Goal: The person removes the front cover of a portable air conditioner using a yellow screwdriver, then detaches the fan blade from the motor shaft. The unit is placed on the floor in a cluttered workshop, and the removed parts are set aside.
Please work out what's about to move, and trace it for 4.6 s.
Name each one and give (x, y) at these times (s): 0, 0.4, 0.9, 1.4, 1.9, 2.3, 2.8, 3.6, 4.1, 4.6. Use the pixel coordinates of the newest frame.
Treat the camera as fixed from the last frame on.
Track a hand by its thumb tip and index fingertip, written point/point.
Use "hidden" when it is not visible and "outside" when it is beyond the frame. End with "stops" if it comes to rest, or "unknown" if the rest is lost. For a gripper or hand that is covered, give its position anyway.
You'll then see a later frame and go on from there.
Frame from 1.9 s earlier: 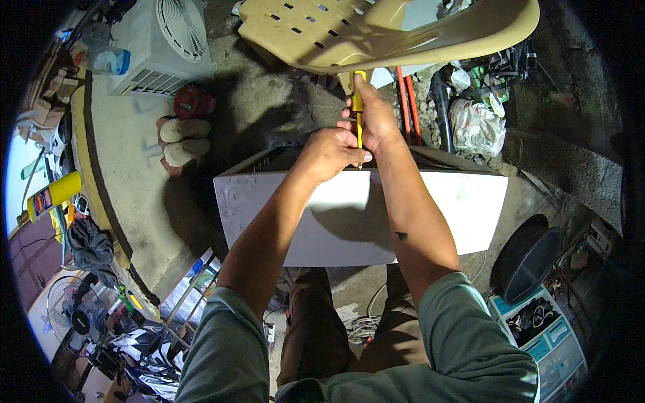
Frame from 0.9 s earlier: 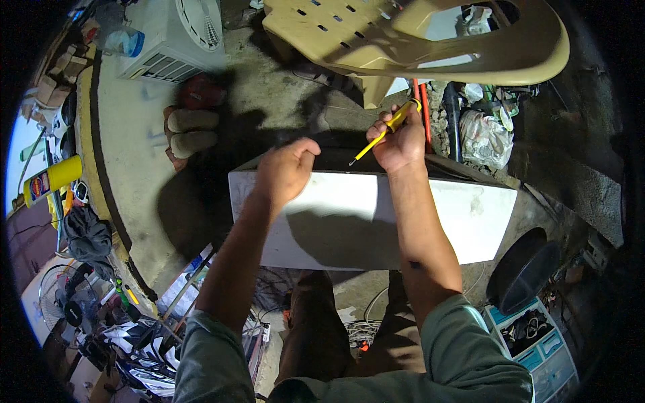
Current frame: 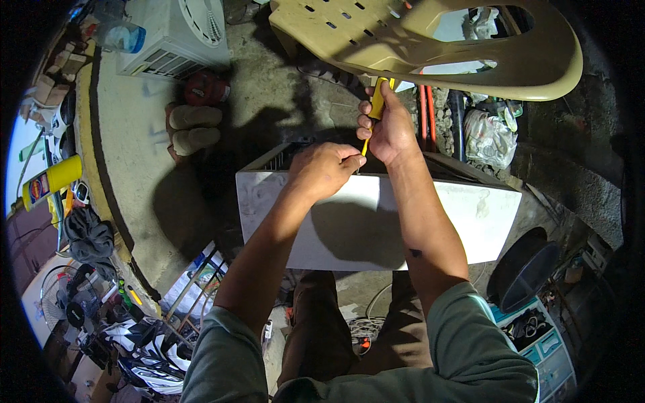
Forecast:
yellow screwdriver: (374, 116) (374, 114) (383, 140) (382, 113) (366, 113) (364, 112) (361, 114) (358, 110) (358, 110) (359, 118)
beige plastic chair: (408, 42) (408, 42) (404, 31) (369, 21) stops
right hand: (387, 83)/(369, 92) (363, 89)/(370, 99) (356, 62)/(354, 49) (384, 84)/(393, 75) (366, 88)/(371, 73) (354, 89)/(366, 71) (346, 67)/(355, 68) (366, 60)/(350, 74) (368, 58)/(346, 75) (350, 56)/(344, 67)

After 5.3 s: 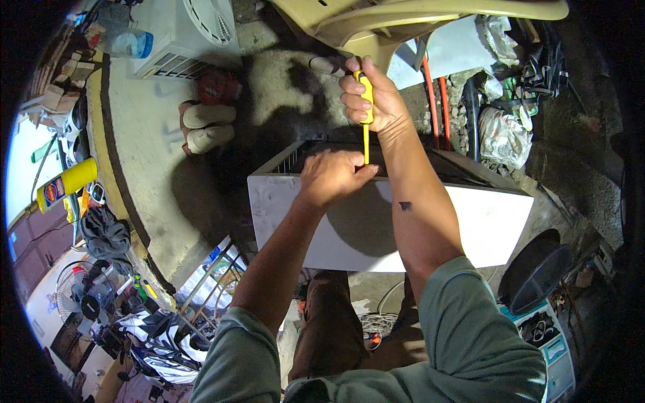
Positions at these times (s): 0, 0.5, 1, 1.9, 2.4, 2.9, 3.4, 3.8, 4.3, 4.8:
yellow screwdriver: (367, 116) (372, 117) (366, 117) (354, 113) (357, 112) (365, 110) (375, 109) (439, 122) (482, 226) (351, 238)
left hand: (374, 171)/(357, 171) (377, 173)/(355, 176) (374, 174)/(350, 177) (363, 167)/(346, 170) (363, 167)/(348, 170) (364, 167)/(357, 166) (367, 169)/(358, 168) (371, 165)/(357, 166) (373, 149)/(364, 155) (248, 294)/(255, 293)
right hand: (366, 57)/(354, 68) (378, 59)/(366, 69) (371, 57)/(362, 68) (367, 63)/(338, 84) (376, 70)/(345, 88) (383, 78)/(354, 91) (394, 82)/(359, 94) (473, 97)/(444, 96) (491, 200)/(477, 202) (343, 241)/(335, 224)

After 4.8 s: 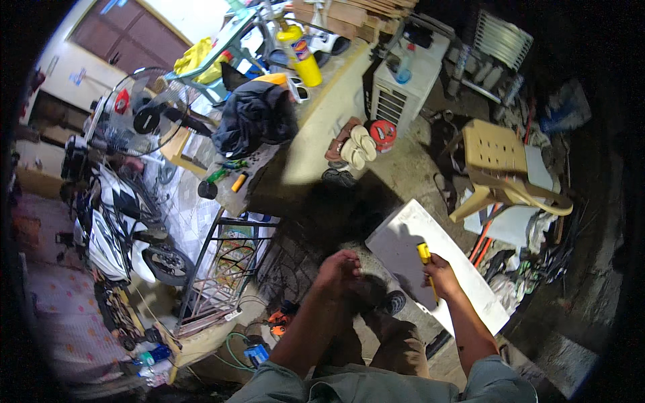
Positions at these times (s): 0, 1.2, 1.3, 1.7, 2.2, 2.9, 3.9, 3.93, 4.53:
yellow screwdriver: (428, 268) (247, 144) stops
white air conditioner cover with fan grille: (435, 270) (435, 270) (435, 270) (435, 270) (442, 284) (447, 287) (445, 289) (446, 290) (424, 308)
left hand: (348, 254)/(353, 258) (257, 165)/(260, 159) (248, 165)/(250, 160) (333, 235)/(335, 229) (389, 212)/(381, 211) (382, 211)/(374, 212) (383, 215)/(376, 215) (384, 216)/(376, 215) (353, 241)/(349, 237)
right hand: (423, 267)/(421, 258) (250, 144)/(251, 133) (264, 151)/(268, 138) (426, 317)/(430, 318) (488, 330)/(485, 339) (489, 332)/(481, 334) (501, 318)/(496, 326) (501, 318)/(495, 326) (466, 356)/(455, 361)

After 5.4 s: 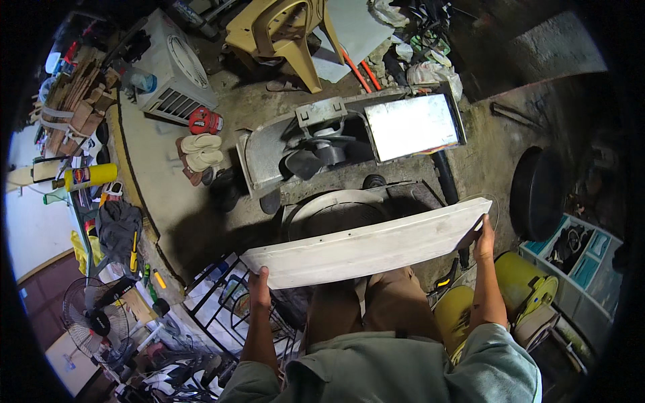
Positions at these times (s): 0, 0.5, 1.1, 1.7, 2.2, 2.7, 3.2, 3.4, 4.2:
white air conditioner cover with fan grille: (365, 244) (389, 297) (496, 292) (559, 229) (571, 155) (535, 124) (520, 117) stops
left hand: (262, 268)/(259, 258) (255, 320)/(257, 312) (418, 335)/(391, 317) (480, 231)/(467, 217) (495, 165)/(485, 168) (497, 129)/(489, 147) (489, 118)/(478, 132) (486, 119)/(480, 128) (505, 262)/(496, 257)
right hand: (486, 216)/(476, 214) (519, 300)/(513, 292) (526, 335)/(522, 330) (580, 287)/(576, 280) (600, 145)/(593, 144) (561, 97)/(561, 100) (545, 99)/(548, 102) (542, 101)/(544, 97) (547, 205)/(542, 199)

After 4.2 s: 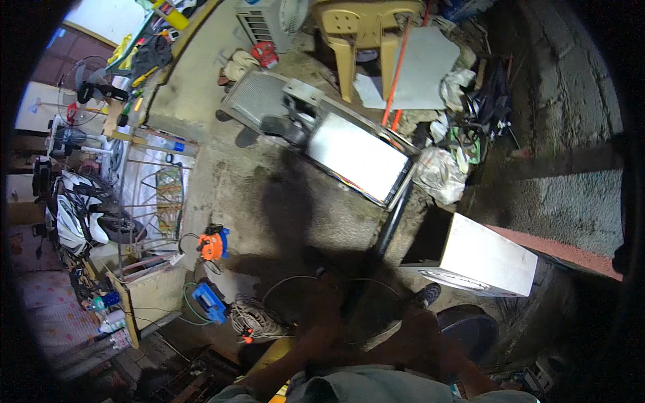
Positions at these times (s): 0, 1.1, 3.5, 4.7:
left hand: (340, 346)/(339, 336) (217, 283)/(219, 282) (86, 76)/(93, 78) (147, 90)/(150, 96)
right hand: (431, 349)/(433, 342) (268, 249)/(282, 257) unknown

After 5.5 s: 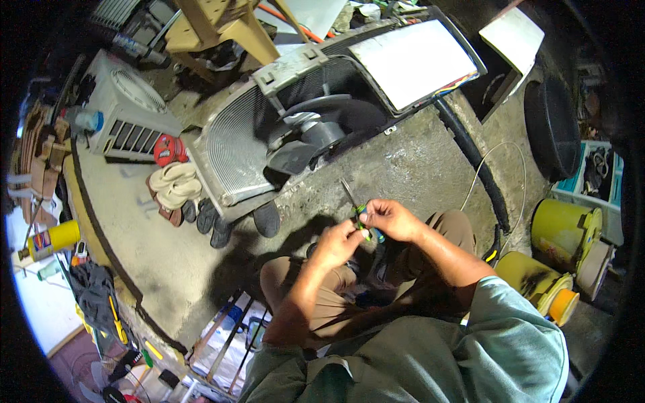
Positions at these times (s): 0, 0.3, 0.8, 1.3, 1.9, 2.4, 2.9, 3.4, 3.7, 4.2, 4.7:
blue-green handled hand tool: (361, 214) (363, 164) (350, 142) (345, 140) (353, 131) (354, 135) (355, 141) (351, 145) (352, 145) (350, 147) (354, 150)
left hand: (359, 231)/(357, 225) (315, 175)/(302, 167) (321, 149)/(311, 151) (330, 144)/(315, 128) (332, 134)/(323, 130) (338, 137)/(313, 132) (353, 151)/(341, 121) (319, 156)/(324, 153) (313, 166)/(312, 153) (321, 150)/(325, 145) (316, 141)/(320, 141)
right hand: (361, 219)/(370, 221) (370, 174)/(377, 171) (359, 147)/(365, 138) (350, 145)/(361, 137) (363, 140)/(369, 134) (364, 143)/(366, 136) (361, 148)/(370, 142) (360, 152)/(369, 148) (359, 154)/(368, 149) (358, 157)/(366, 152) (367, 160)/(369, 157)

